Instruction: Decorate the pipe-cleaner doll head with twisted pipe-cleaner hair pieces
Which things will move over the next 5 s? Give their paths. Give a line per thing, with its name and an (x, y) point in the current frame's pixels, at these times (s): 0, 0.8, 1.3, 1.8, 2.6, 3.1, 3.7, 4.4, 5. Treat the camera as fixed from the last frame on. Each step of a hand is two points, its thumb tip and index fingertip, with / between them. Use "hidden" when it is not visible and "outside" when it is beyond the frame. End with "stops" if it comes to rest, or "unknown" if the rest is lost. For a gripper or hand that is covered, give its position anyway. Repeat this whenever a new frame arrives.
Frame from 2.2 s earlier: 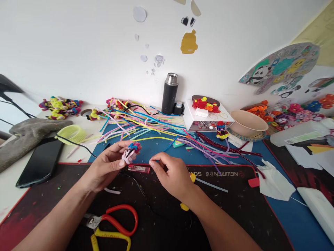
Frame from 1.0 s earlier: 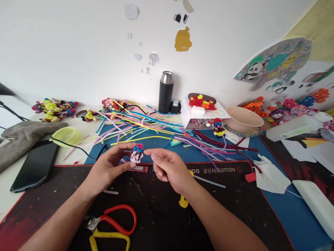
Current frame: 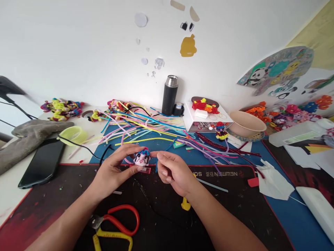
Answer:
pipe-cleaner doll head: (142, 158) (141, 160) (145, 164) (144, 164) (144, 164) (144, 164) (144, 167) (139, 159) (145, 164)
left hand: (142, 166)/(144, 150) (141, 165)/(141, 150) (143, 171)/(147, 156) (144, 171)/(147, 154) (144, 170)/(146, 161) (144, 168)/(146, 161) (146, 172)/(150, 157) (143, 168)/(141, 149) (146, 169)/(147, 153)
right hand: (156, 152)/(149, 156) (154, 154)/(151, 159) (153, 155)/(151, 158) (150, 160)/(151, 159) (152, 159)/(150, 159) (151, 159)/(148, 159) (147, 162)/(148, 162) (153, 156)/(148, 159) (151, 157)/(148, 159)

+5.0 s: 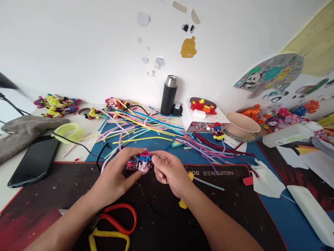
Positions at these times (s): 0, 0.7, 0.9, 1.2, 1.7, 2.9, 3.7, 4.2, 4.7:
pipe-cleaner doll head: (144, 162) (143, 162) (143, 163) (136, 154) (140, 152) stops
left hand: (144, 167)/(146, 151) (143, 168)/(146, 152) (143, 167)/(145, 151) (138, 161)/(138, 145) (144, 155)/(142, 145) (139, 147)/(137, 136) (77, 127)/(87, 127) (54, 126)/(70, 126) (10, 121)/(32, 120)
right hand: (151, 155)/(147, 157) (150, 156)/(150, 159) (152, 154)/(150, 157) (154, 155)/(151, 157) (160, 151)/(156, 152) unknown

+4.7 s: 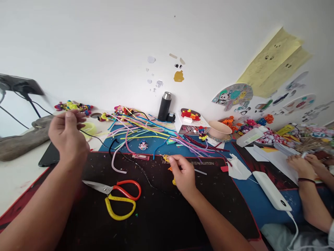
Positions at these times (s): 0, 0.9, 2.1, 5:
left hand: (69, 112)/(77, 113) (150, 133)/(152, 121) unknown
right hand: (168, 158)/(166, 162) (201, 155)/(195, 158) (194, 156)/(187, 164) unknown

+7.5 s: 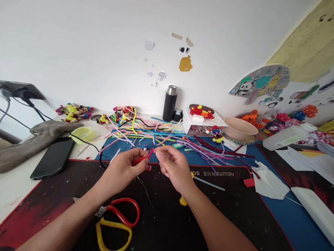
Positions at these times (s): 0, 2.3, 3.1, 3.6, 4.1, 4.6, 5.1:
short magenta pipe-cleaner piece: (150, 154) (151, 173) (150, 177) (149, 178) (150, 171) (155, 159) (155, 156)
short red pipe-cleaner piece: (141, 160) (146, 158) (144, 162) (145, 161) (132, 155) (153, 169) (144, 156)
left hand: (154, 161)/(146, 166) (152, 157)/(147, 152) (151, 158)/(141, 160) (148, 155)/(142, 161) (139, 149)/(135, 153) (156, 176)/(153, 179) (152, 159)/(147, 164)
right hand: (155, 150)/(154, 155) (144, 167)/(150, 169) (141, 170)/(149, 172) (142, 170)/(149, 172) (145, 165)/(151, 168) (152, 157)/(154, 161) (152, 156)/(154, 161)

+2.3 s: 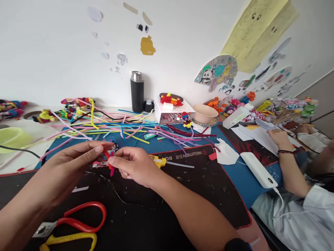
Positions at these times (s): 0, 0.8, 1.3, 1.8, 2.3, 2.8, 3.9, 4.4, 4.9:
short magenta pipe-cleaner piece: (112, 167) (111, 172) (110, 173) (111, 165) (117, 151) (117, 148) (111, 150) stops
short red pipe-cleaner piece: (106, 153) (101, 156) (103, 156) (85, 152) (114, 162) (103, 150) (76, 150) (86, 158) (84, 154)
left hand: (109, 149)/(108, 146) (106, 149)/(98, 155) (105, 148)/(100, 156) (93, 143)/(89, 149) (114, 168)/(115, 173) (111, 151)/(109, 159) (100, 147)/(103, 145) (108, 153)/(106, 157) (104, 151)/(105, 155)
right hand: (99, 162)/(112, 164) (94, 165)/(111, 167) (97, 165)/(111, 167) (100, 159)/(114, 162) (110, 149)/(117, 154) (111, 148)/(118, 153) (115, 148)/(120, 153) (113, 152)/(117, 157) (114, 151)/(118, 157)

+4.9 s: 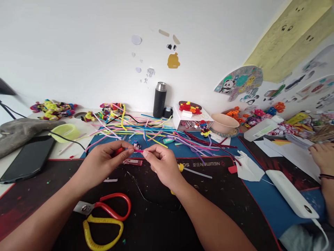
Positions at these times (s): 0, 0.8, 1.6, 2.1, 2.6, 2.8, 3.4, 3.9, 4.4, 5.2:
short magenta pipe-cleaner piece: (139, 151) (137, 150) (136, 153) (135, 154) (131, 149) (132, 151) (133, 153) (134, 155) (135, 158) hidden
long pink pipe cleaner: hidden hidden hidden hidden hidden hidden (195, 138) (202, 140) (208, 145) (143, 168)
left hand: (136, 150)/(134, 153) (136, 146)/(131, 155) (121, 139)/(121, 131) (136, 152)/(134, 151) (131, 146)/(128, 144) (133, 146)/(128, 146) (133, 146)/(128, 150) (132, 148)/(129, 151) (139, 151)/(133, 154) (121, 138)/(121, 141)

